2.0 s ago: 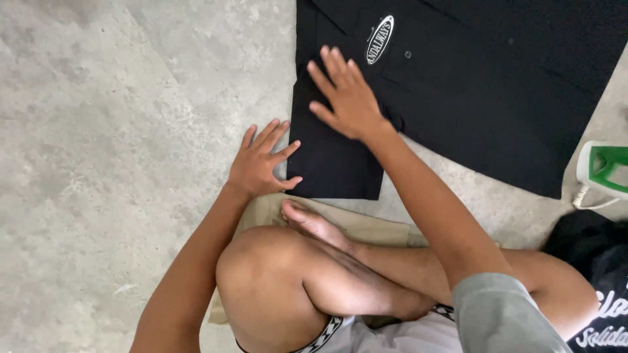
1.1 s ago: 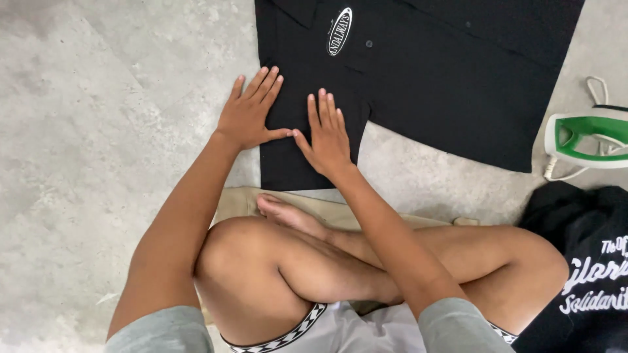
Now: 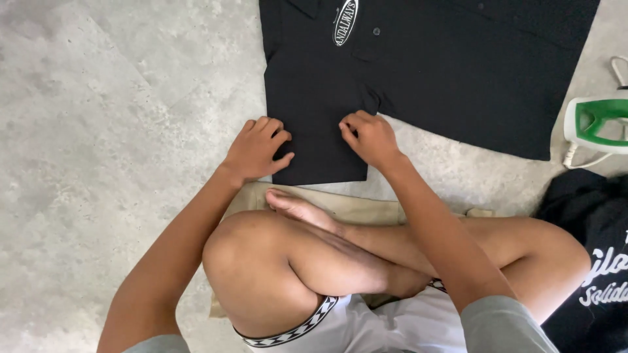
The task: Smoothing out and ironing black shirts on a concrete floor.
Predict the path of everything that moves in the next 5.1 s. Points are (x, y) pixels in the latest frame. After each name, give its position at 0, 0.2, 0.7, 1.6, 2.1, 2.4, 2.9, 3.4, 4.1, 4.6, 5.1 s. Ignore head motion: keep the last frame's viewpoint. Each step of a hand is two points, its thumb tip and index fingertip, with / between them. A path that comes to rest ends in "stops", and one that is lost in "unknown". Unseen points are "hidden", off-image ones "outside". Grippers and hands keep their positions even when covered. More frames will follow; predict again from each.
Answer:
green and white clothes iron: (601, 125) (601, 125) (601, 125) (601, 125) (601, 125) (601, 125) outside (627, 97) (586, 85) (548, 115) (514, 127)
left hand: (292, 154)/(286, 140) (291, 164)/(285, 141) (291, 171)/(286, 142) (399, 92)/(394, 80) (392, 98)/(389, 82) (408, 108)/(409, 85) (481, 144)/(489, 129) (479, 143)/(487, 133) (478, 146)/(484, 136) (473, 148)/(481, 139) (456, 174)/(467, 155)
right hand: (343, 124)/(347, 127) (346, 121)/(348, 116) (361, 175)/(346, 143) (530, 136)/(531, 137) (522, 137)/(520, 140) (520, 142)/(524, 144) (587, 114)/(605, 119) (590, 108)/(589, 112) (566, 104)/(577, 102) (532, 111)/(537, 113) (499, 112)/(521, 111)

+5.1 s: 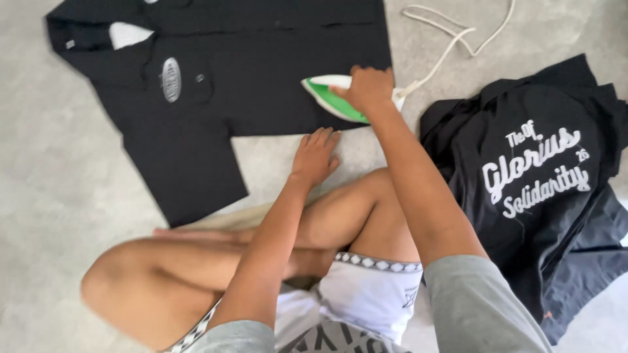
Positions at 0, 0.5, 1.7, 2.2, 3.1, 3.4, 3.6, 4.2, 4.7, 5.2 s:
green and white clothes iron: (347, 97) (350, 91) (313, 97) (324, 98) (302, 87) (314, 87) (328, 79) (312, 72) (314, 68) (330, 69)
left hand: (332, 158)/(334, 137) (302, 181)/(304, 174) (268, 138)/(266, 126) (248, 140)/(243, 118) (236, 111)/(231, 123) (240, 111)/(232, 121) (242, 111)/(233, 118) (239, 121)/(235, 120) stops
right hand: (331, 91)/(357, 79) (330, 88)/(339, 56) (308, 89)/(321, 75) (316, 99)/(342, 86) (297, 112)/(319, 102) (308, 110)/(330, 100) (323, 94)/(348, 88) (304, 71)/(331, 66) (305, 56)/(334, 61) (324, 52)/(349, 62)

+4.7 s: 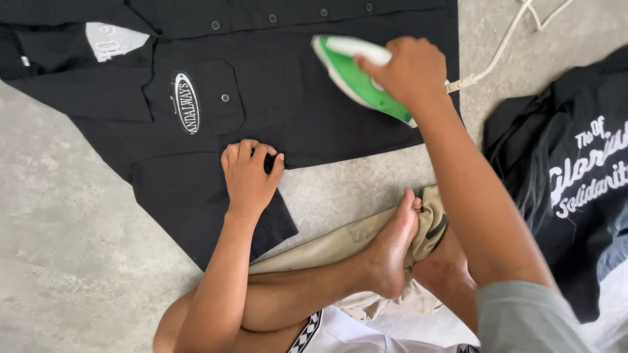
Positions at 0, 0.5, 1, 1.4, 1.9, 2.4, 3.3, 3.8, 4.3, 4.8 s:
green and white clothes iron: (371, 78) (389, 77) (381, 91) (363, 90) (334, 93) (320, 85) (297, 76) (287, 79) (273, 82) (260, 76)
left hand: (279, 157)/(273, 155) (279, 158)/(274, 156) (279, 158)/(274, 156) (279, 160)/(273, 156) (278, 162)/(271, 158) (276, 164)/(269, 160) (275, 169)/(268, 164) stops
right hand: (358, 61)/(392, 64) (380, 53)/(408, 64) (370, 91)/(399, 74) (349, 88)/(384, 78) (317, 90)/(350, 77) (305, 76)/(339, 66) (280, 64)/(317, 52) (265, 75)/(299, 57) (250, 67)/(288, 56) (235, 68)/(270, 47)

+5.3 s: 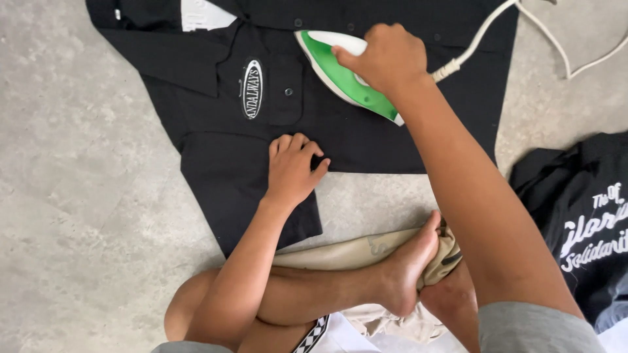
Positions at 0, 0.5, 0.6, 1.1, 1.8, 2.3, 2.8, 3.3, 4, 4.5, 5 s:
green and white clothes iron: (353, 73) (458, 107) (459, 109) (409, 117) (477, 120) (490, 106) (505, 123) (506, 118) (506, 115) (514, 132) (431, 142)
left hand: (325, 160)/(319, 155) (331, 161)/(326, 157) (331, 160)/(326, 156) (332, 156)/(325, 158) (331, 156)/(328, 156) (350, 162)/(346, 155) (353, 165)/(349, 157) (354, 167)/(350, 159) (356, 173)/(359, 156) (356, 171)/(358, 154) (356, 169)/(353, 158)
right hand: (339, 49)/(378, 52) (464, 74)/(484, 99) (467, 80)/(486, 86) (417, 104)/(416, 74) (488, 102)/(499, 73) (504, 86)/(517, 59) (521, 104)/(533, 76) (520, 99)/(531, 76) (517, 95)/(524, 70) (525, 115)/(532, 90) (427, 137)/(424, 111)

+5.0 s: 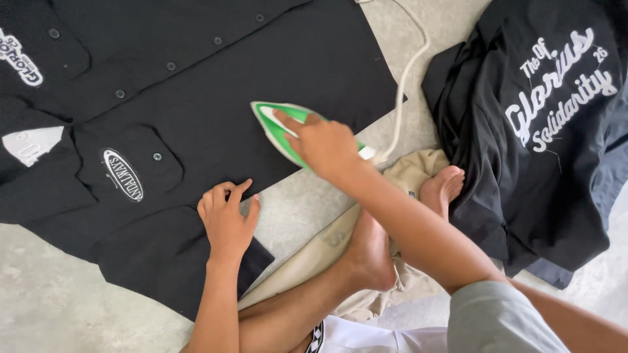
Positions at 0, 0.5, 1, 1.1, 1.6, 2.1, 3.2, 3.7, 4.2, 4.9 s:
green and white clothes iron: (302, 137) (358, 108) (327, 131) (311, 138) (345, 126) (371, 99) (302, 146) (304, 136) (283, 168) (314, 139)
left hand: (256, 195)/(250, 186) (257, 199)/(250, 188) (261, 200)/(253, 189) (259, 200)/(253, 189) (258, 201)/(253, 189) (253, 203)/(247, 190) (246, 191)/(238, 199) (249, 188)/(239, 194) (235, 186)/(235, 186) (236, 185)/(235, 193)
right hand: (293, 136)/(279, 114) (355, 93)/(350, 70) (321, 118)/(315, 95) (301, 127)/(298, 106) (340, 108)/(336, 83) (368, 79)/(367, 51) (293, 144)/(280, 123) (297, 128)/(287, 107) (274, 171)/(259, 147) (308, 131)/(301, 108)

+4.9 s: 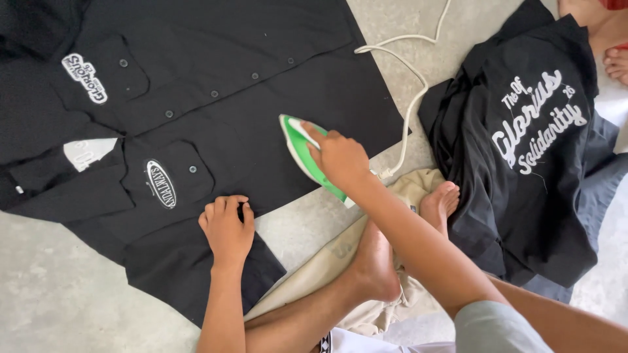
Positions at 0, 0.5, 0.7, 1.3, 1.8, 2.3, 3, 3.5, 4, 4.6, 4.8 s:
green and white clothes iron: (316, 158) (320, 155) (328, 146) (374, 115) (357, 105) (329, 135) (277, 180) (349, 138) (377, 129) (313, 164) (284, 174)
left hand: (245, 200)/(244, 208) (248, 200)/(246, 207) (248, 202)/(247, 207) (246, 200)/(245, 206) (248, 201)/(244, 207) (239, 198)/(241, 208) (228, 207)/(234, 212) (227, 206)/(234, 219) (224, 202)/(232, 223) (238, 214)/(234, 215) (238, 216)/(233, 216)
right hand: (311, 150)/(304, 131) (314, 146)/(308, 128) (322, 136)/(316, 119) (371, 95)/(372, 73) (358, 88)/(353, 67) (324, 129)/(320, 111) (272, 181)/(255, 160) (347, 124)/(341, 102) (376, 113)/(372, 91) (308, 159)/(290, 147) (280, 172)/(263, 160)

